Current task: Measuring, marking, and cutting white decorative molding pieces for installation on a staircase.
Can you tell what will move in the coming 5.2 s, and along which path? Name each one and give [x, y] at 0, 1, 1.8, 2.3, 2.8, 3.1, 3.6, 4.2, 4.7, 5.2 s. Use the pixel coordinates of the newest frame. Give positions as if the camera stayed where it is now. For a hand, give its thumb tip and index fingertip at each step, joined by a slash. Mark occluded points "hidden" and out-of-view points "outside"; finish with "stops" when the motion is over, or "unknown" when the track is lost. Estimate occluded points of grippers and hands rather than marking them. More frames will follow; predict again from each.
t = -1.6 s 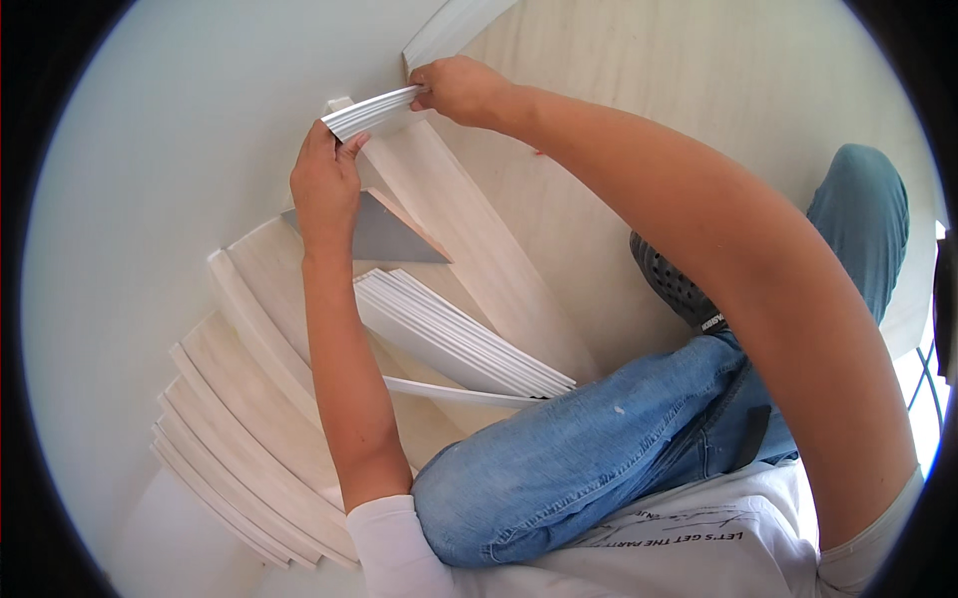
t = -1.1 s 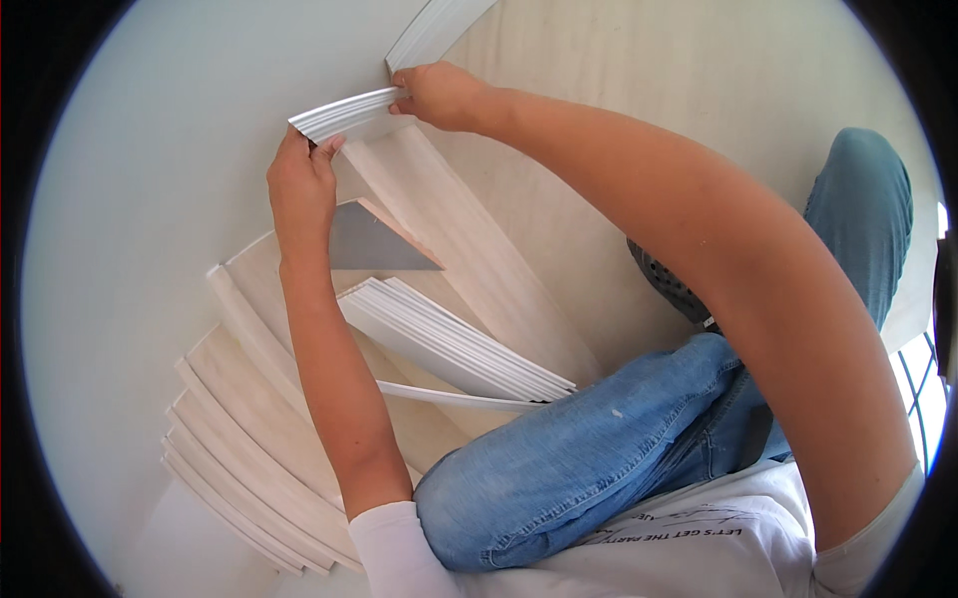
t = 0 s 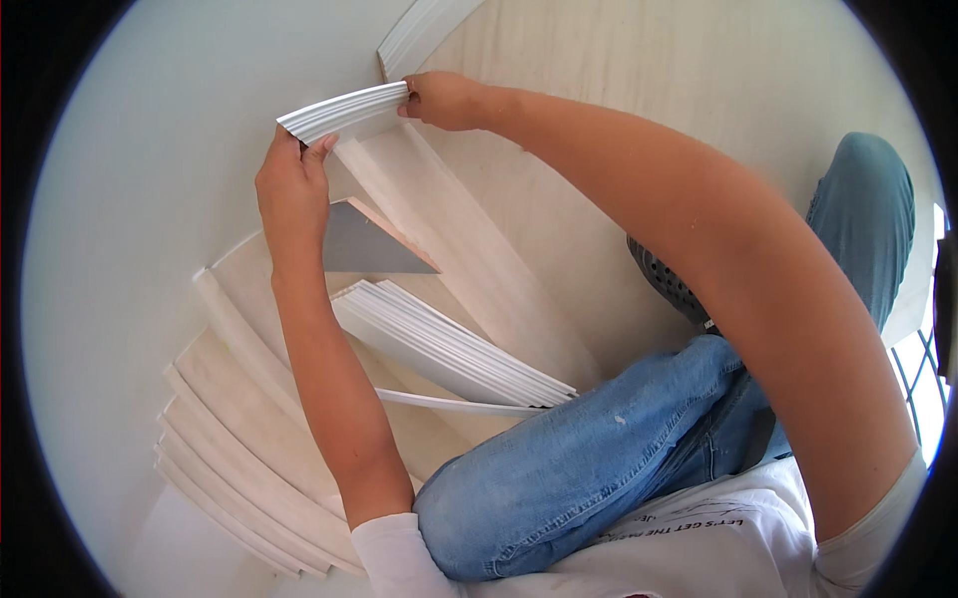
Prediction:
white notched molding piece: [349, 114] [343, 117] [349, 106] [356, 104] [427, 37] hidden hidden hidden hidden hidden
red carpenter's pencil: hidden hidden [648, 131] [536, 138] [693, 42] [897, 169] hidden hidden hidden hidden
left hand: [321, 135]/[311, 134] [315, 137]/[302, 131] [312, 121]/[299, 114] [336, 110]/[320, 102] [324, 43]/[341, 37] unknown
right hand: [396, 115]/[403, 106] [395, 120]/[404, 108] [416, 125]/[417, 100] [567, 140]/[554, 130] [727, 95]/[711, 68] [929, 241]/[899, 146] unknown

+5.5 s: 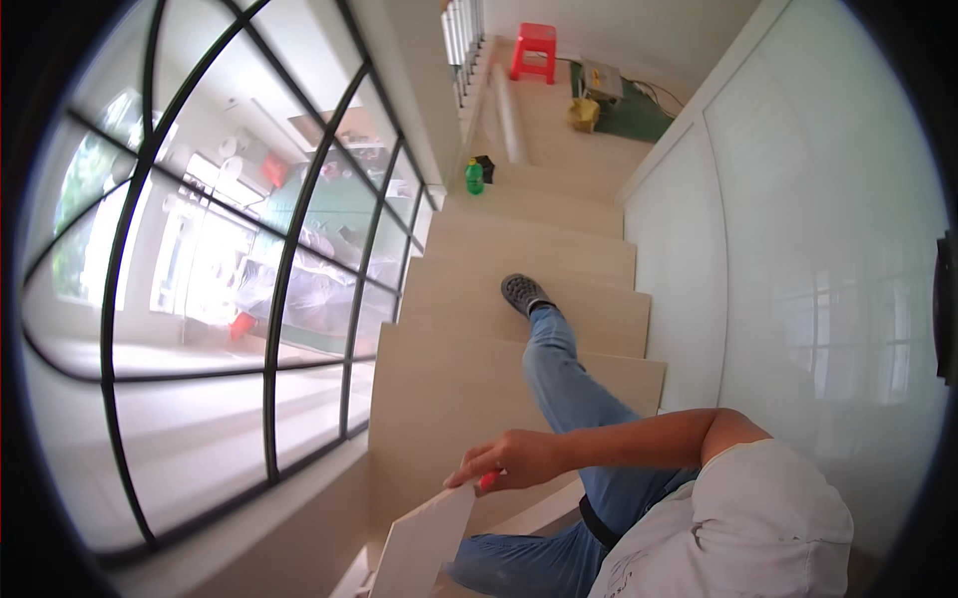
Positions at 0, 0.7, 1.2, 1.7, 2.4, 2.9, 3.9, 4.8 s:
white notched molding piece: [422, 546] [556, 30] [544, 37] [527, 41] [583, 36] [591, 38] [593, 71] [596, 76]
red carpenter's pencil: [488, 480] [691, 70] [666, 66] [618, 89] [658, 86] [613, 54] [609, 77] [618, 66]
left hand: [372, 597]/[370, 597] [437, 25]/[464, 52] [472, 34]/[488, 47] [487, 20]/[491, 32] [570, 26]/[567, 32] [572, 29]/[568, 32] [587, 68]/[579, 64] [587, 70]/[580, 67]
right hand: [483, 493]/[453, 485] [658, 40]/[643, 38] [630, 43]/[629, 46] [609, 72]/[608, 77] [650, 74]/[647, 79] [604, 51]/[607, 37] [602, 77]/[604, 71] [609, 66]/[610, 66]

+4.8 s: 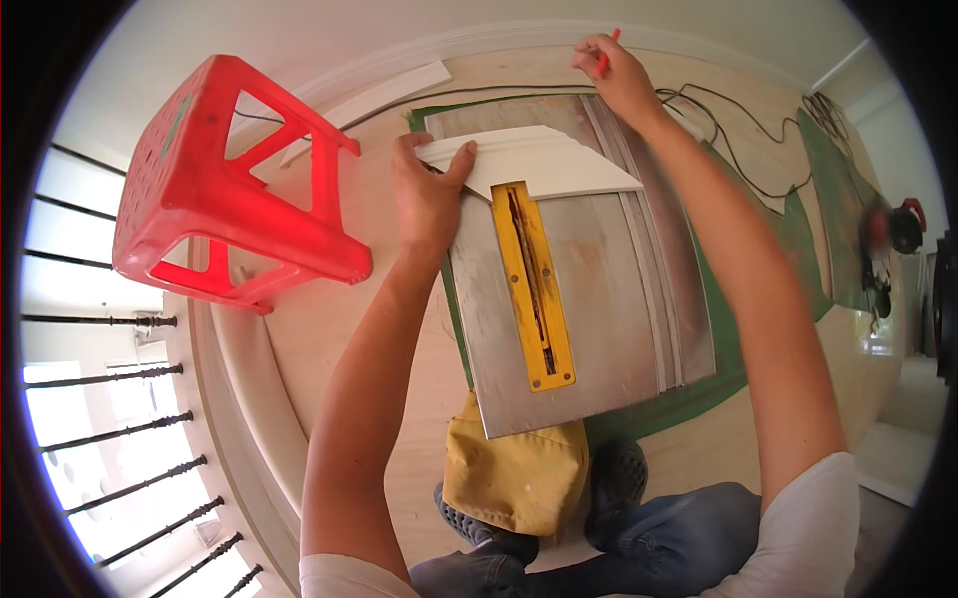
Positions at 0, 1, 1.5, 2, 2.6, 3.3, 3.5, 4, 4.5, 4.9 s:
white notched molding piece: [527, 160] [533, 180] [534, 186] [535, 189] [534, 190] [530, 190] [529, 190] [521, 191] [517, 191] [512, 191]
red carpenter's pencil: [606, 55] [640, 191] [642, 197] [645, 201] [644, 202] [640, 203] [638, 205] [630, 203] [626, 203] [621, 201]
left hand: [468, 151]/[424, 146] [479, 162]/[444, 166] [480, 172]/[442, 170] [483, 174]/[445, 172] [480, 174]/[443, 173] [480, 173]/[439, 171] [477, 175]/[436, 173] [472, 175]/[433, 175] [465, 179]/[424, 178] [457, 179]/[424, 180]
right hand: [572, 70]/[573, 63] [608, 216]/[606, 187] [616, 223]/[607, 194] [613, 226]/[612, 198] [612, 228]/[609, 198] [607, 229]/[608, 200] [605, 228]/[606, 200] [599, 230]/[601, 203] [594, 230]/[595, 202] [591, 230]/[590, 203]

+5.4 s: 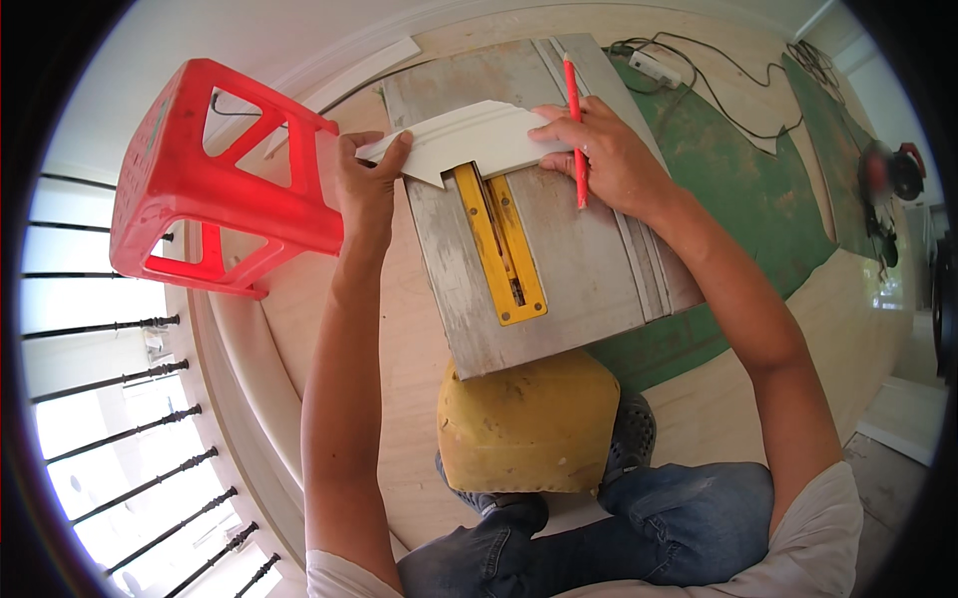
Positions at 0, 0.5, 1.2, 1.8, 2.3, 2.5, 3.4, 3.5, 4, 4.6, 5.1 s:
white notched molding piece: [465, 136] [463, 136] [471, 134] [481, 133] [485, 131] [488, 131] [489, 130] [488, 130] [476, 134] stops
red carpenter's pencil: [578, 132] [575, 130] [585, 130] [594, 130] [600, 130] [603, 130] [605, 129] [604, 130] [591, 131] stops
left hand: [410, 133]/[381, 139] [406, 133]/[380, 137] [415, 128]/[388, 135] [428, 126]/[396, 132] [432, 125]/[400, 131] [434, 123]/[401, 128] [438, 122]/[405, 130] [437, 123]/[405, 128] [422, 127]/[394, 133] stops
right hand: [550, 164]/[544, 136] [547, 164]/[540, 136] [555, 161]/[549, 133] [563, 156]/[561, 131] [568, 156]/[563, 127] [573, 157]/[567, 128] [575, 155]/[569, 127] [572, 155]/[568, 128] [563, 159]/[558, 132] stops

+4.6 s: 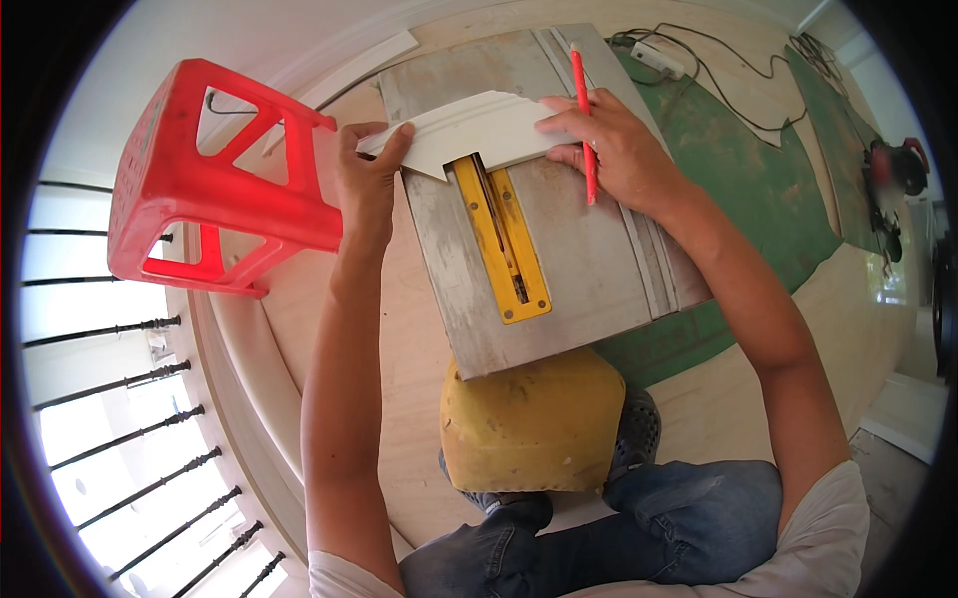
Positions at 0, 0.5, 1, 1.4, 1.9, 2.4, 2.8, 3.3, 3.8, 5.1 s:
white notched molding piece: [470, 129] [475, 126] [484, 123] [490, 122] [495, 120] [498, 119] [490, 120] [475, 126] stops
red carpenter's pencil: [587, 126] [593, 123] [602, 122] [608, 120] [613, 119] [617, 118] [610, 120] [596, 123] [593, 125] hidden
left hand: [411, 124]/[387, 129] [418, 121]/[393, 127] [429, 118]/[400, 124] [436, 115]/[405, 122] [442, 115]/[410, 122] [446, 112]/[411, 118] [438, 114]/[409, 119] [418, 118]/[394, 121] stops
right hand: [557, 154]/[552, 127] [563, 151]/[559, 126] [571, 149]/[567, 123] [576, 147]/[571, 119] [582, 145]/[577, 119] [588, 141]/[580, 116] [581, 144]/[575, 119] [563, 153]/[561, 124] [560, 156]/[556, 127] unknown

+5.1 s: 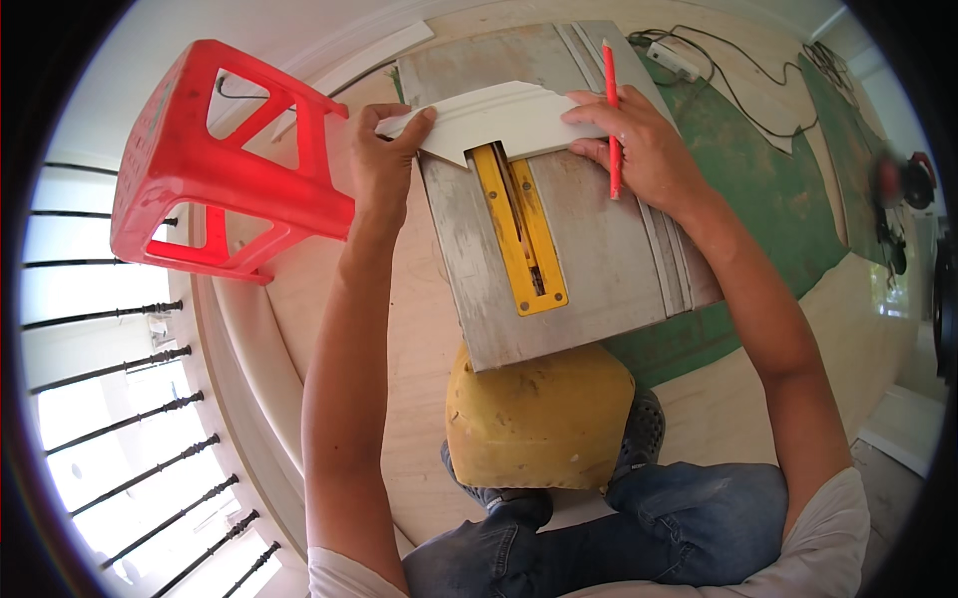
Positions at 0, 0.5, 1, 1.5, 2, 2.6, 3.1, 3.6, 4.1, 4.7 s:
white notched molding piece: [489, 118] [486, 119] [490, 102] [351, 68] [245, 562] hidden hidden hidden hidden hidden
left hand: [434, 109]/[409, 113] [427, 111]/[405, 114] [424, 91]/[401, 91] [264, 89]/[218, 83] [227, 564]/[229, 561] unknown

